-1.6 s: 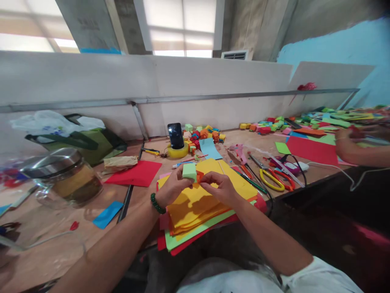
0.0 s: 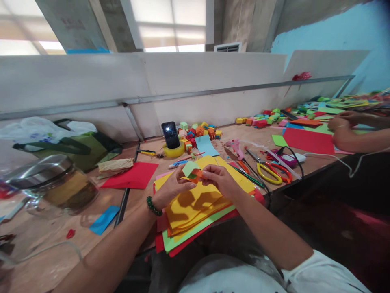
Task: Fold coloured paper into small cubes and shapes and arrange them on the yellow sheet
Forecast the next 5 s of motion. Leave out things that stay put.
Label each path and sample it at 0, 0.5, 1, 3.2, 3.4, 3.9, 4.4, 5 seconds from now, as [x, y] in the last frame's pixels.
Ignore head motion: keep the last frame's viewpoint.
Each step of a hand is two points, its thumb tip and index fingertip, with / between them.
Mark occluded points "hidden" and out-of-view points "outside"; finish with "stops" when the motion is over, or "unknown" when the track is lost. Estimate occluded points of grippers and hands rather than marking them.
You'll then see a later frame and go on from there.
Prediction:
light green paper cube: [190, 169] [187, 178] [188, 180] [168, 166] [168, 166] [167, 165] [168, 166] [162, 162]
pink hot glue gun: [235, 147] [235, 147] [235, 147] [223, 169] [219, 171] stops
left hand: [197, 185]/[193, 166] [198, 186]/[194, 174] [194, 188]/[193, 174] [180, 170]/[176, 160] [180, 170]/[176, 160] [179, 170]/[175, 159] [180, 171]/[175, 159] [175, 166]/[170, 157]
right hand: [201, 174]/[203, 177] [199, 179]/[199, 182] [197, 181]/[199, 185] [218, 182]/[215, 184] [214, 184]/[206, 178] [212, 185]/[207, 182] [212, 186]/[211, 187] [212, 185]/[212, 189]

